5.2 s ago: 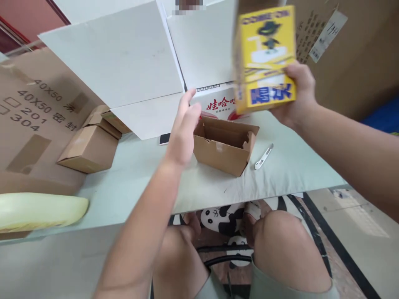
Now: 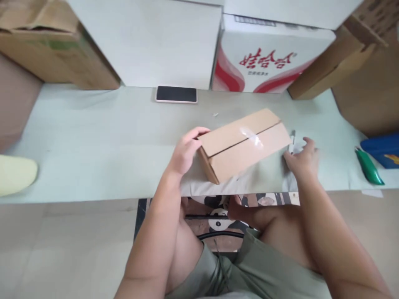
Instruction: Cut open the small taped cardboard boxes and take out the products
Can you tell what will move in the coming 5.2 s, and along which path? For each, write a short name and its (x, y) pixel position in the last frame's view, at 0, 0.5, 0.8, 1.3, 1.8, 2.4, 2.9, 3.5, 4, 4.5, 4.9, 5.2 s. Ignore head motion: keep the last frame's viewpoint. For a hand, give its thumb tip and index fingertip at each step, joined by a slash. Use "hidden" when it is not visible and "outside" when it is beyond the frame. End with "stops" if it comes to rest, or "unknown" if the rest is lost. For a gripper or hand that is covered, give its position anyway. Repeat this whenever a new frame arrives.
narrow plain cardboard box: (244, 145) (281, 165) (288, 165) (285, 166) (288, 168) (291, 179) (308, 185) (293, 194) (283, 181) (242, 172) (292, 158) (292, 158)
yellow cartoon puff snack box: hidden hidden hidden hidden (263, 180) (263, 180) (263, 180) (261, 166) (336, 110) (325, 216) (318, 291) (263, 242)
white utility knife: (319, 151) (382, 152) (395, 182) (371, 179) (398, 157) (292, 152) stops
left hand: (203, 141)/(212, 135) (234, 136)/(244, 138) (240, 139)/(248, 142) (241, 139)/(251, 142) (242, 136)/(238, 137) (263, 179)/(261, 171) (260, 182)/(239, 183) (249, 185)/(241, 182) (239, 169)/(232, 165) (253, 159)/(237, 143) outside/(308, 288) outside/(249, 256)

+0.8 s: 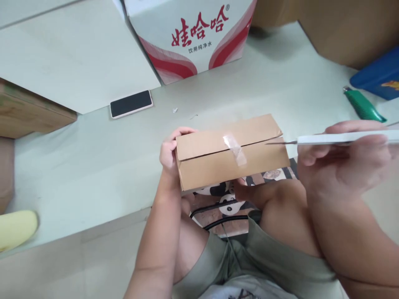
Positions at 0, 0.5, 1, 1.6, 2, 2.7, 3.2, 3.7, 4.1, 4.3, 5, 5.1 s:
narrow plain cardboard box: (231, 152) (228, 153) (235, 154) (241, 164) (252, 169) (224, 188) (213, 177) (184, 174) (222, 146) stops
yellow cartoon puff snack box: hidden hidden (235, 166) (235, 166) (235, 166) (228, 153) (232, 80) (268, 201) (289, 271) (245, 229) outside outside
white utility knife: (346, 138) (310, 144) (364, 97) (264, 124) stops
left hand: (178, 139)/(195, 136) (179, 139)/(196, 136) (179, 135)/(184, 134) (204, 176)/(212, 164) (176, 191)/(185, 186) (169, 195)/(186, 185) (146, 185)/(174, 170) (167, 166)/(171, 146) outside/(257, 281) outside/(220, 251) outside/(168, 27) outside/(160, 19)
right hand: (371, 126)/(326, 132) (276, 146)/(264, 143) (271, 125)/(267, 120) (275, 147)/(273, 147) (327, 147)/(298, 163) (230, 173)/(225, 161) (243, 146)/(251, 59) unknown

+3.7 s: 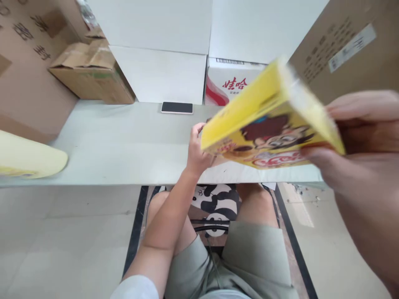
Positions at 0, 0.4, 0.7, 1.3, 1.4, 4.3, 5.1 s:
narrow plain cardboard box: (218, 154) (289, 89) stops
yellow cartoon puff snack box: (269, 177) (273, 238) (241, 217) (264, 60) (243, 72) hidden hidden
cardboard box with green and red print: (97, 73) (97, 73) (97, 73) (97, 73) (97, 73) (97, 73) (96, 92)
left hand: (219, 140)/(215, 135) (275, 263)/(255, 221) (238, 235)/(224, 218) (246, 77)/(247, 85) (236, 72)/(239, 80) (223, 154)/(227, 155) (157, 137)/(158, 137)

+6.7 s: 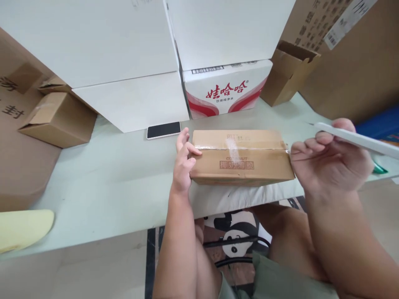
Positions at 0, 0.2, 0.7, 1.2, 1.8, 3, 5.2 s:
cardboard box with green and red print: (240, 156) (246, 157) (264, 169) (262, 170) (261, 171) (263, 167) (263, 168)
white utility knife: (355, 139) (363, 133) (370, 167) (325, 166) (330, 178) (331, 179) hidden
left hand: (195, 157)/(197, 158) (196, 160)/(199, 163) (225, 170)/(220, 165) (232, 173)/(221, 166) (231, 173)/(222, 166) (227, 176)/(222, 163) (222, 163)/(215, 156)
right hand: (325, 138)/(331, 128) (330, 138)/(333, 127) (345, 157)/(339, 150) (300, 161)/(301, 171) (287, 172)/(288, 177) (277, 171)/(277, 176) (305, 143)/(299, 150)

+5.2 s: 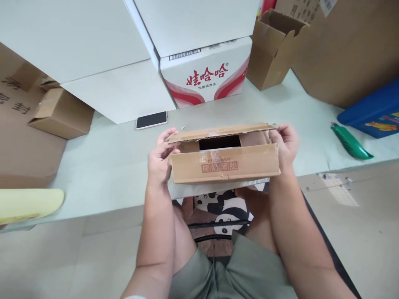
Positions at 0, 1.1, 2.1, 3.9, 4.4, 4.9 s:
cardboard box with green and red print: (224, 155) (209, 162) (210, 162) (201, 174) (202, 161) (205, 161)
white Super Meal box: hidden (205, 177) (221, 163) (263, 16) (258, 53) (256, 69)
right hand: (269, 130)/(266, 138) (274, 150)/(255, 158) (273, 148)/(254, 152) (290, 41)/(282, 34) unknown

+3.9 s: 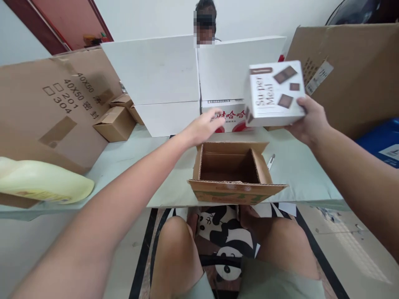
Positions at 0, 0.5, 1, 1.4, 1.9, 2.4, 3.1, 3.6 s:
cardboard box with green and red print: (234, 173) (231, 168) (233, 168) (231, 174) (228, 183) (313, 122) (273, 113) (273, 113)
white Super Meal box: (276, 93) (270, 107) (267, 115) (266, 110) (266, 110) (266, 110) hidden hidden
left hand: (222, 121)/(222, 118) (207, 160)/(214, 157) (204, 154)/(213, 152) (201, 163)/(209, 158) (195, 159)/(201, 147) (210, 154)/(210, 155) (207, 147)/(212, 151) (160, 156)/(167, 159)

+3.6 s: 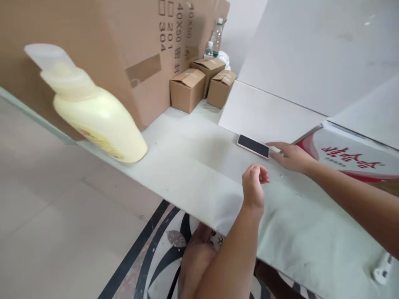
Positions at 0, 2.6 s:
small plain taped cardboard box: (187, 90) (295, 236)
white utility knife: (383, 267) outside
left hand: (258, 165)/(265, 175) (375, 245)/(348, 210)
right hand: (269, 152)/(265, 146) outside

